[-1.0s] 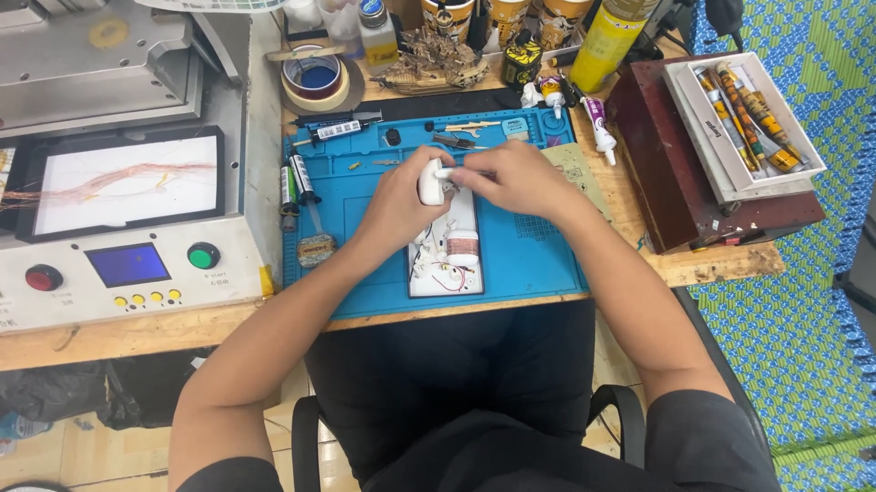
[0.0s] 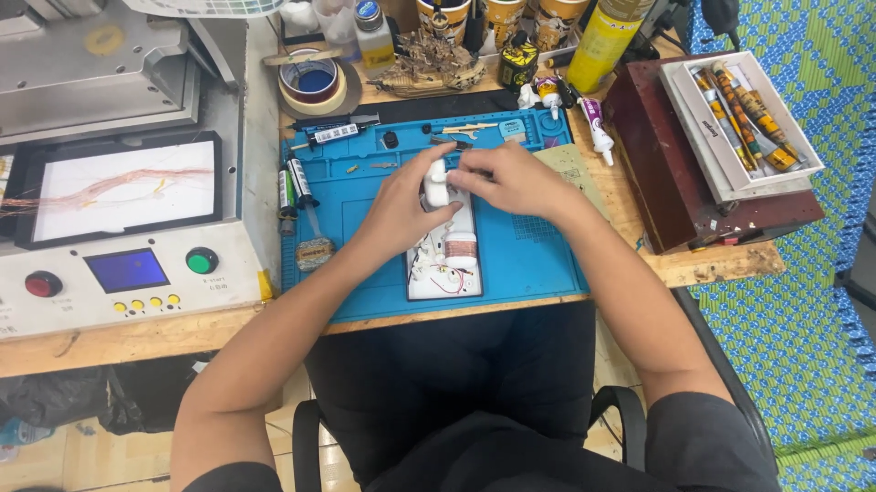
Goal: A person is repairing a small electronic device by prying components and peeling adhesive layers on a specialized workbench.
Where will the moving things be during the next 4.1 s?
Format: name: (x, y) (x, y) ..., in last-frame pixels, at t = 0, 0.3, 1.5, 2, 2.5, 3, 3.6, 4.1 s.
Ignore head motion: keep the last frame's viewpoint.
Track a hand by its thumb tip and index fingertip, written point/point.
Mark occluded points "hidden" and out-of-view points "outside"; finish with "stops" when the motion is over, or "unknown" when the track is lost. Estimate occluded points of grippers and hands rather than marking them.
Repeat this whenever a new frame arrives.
small white plastic component: (435, 184) (457, 205) hidden (457, 215) stops
thin white and orange pen-like tool: (453, 178) (468, 188) (514, 221) stops
small dark pry tool: hidden hidden hidden hidden hidden hidden (490, 128) (477, 177)
left hand: (458, 202)/(454, 139) (467, 244)/(461, 186) (450, 185)/(431, 197) (444, 180)/(427, 190) (445, 172)/(429, 187) (427, 149)/(417, 179) (406, 133)/(405, 131) (462, 242)/(461, 210)
right hand: (456, 172)/(470, 190) (477, 161)/(479, 171) unknown

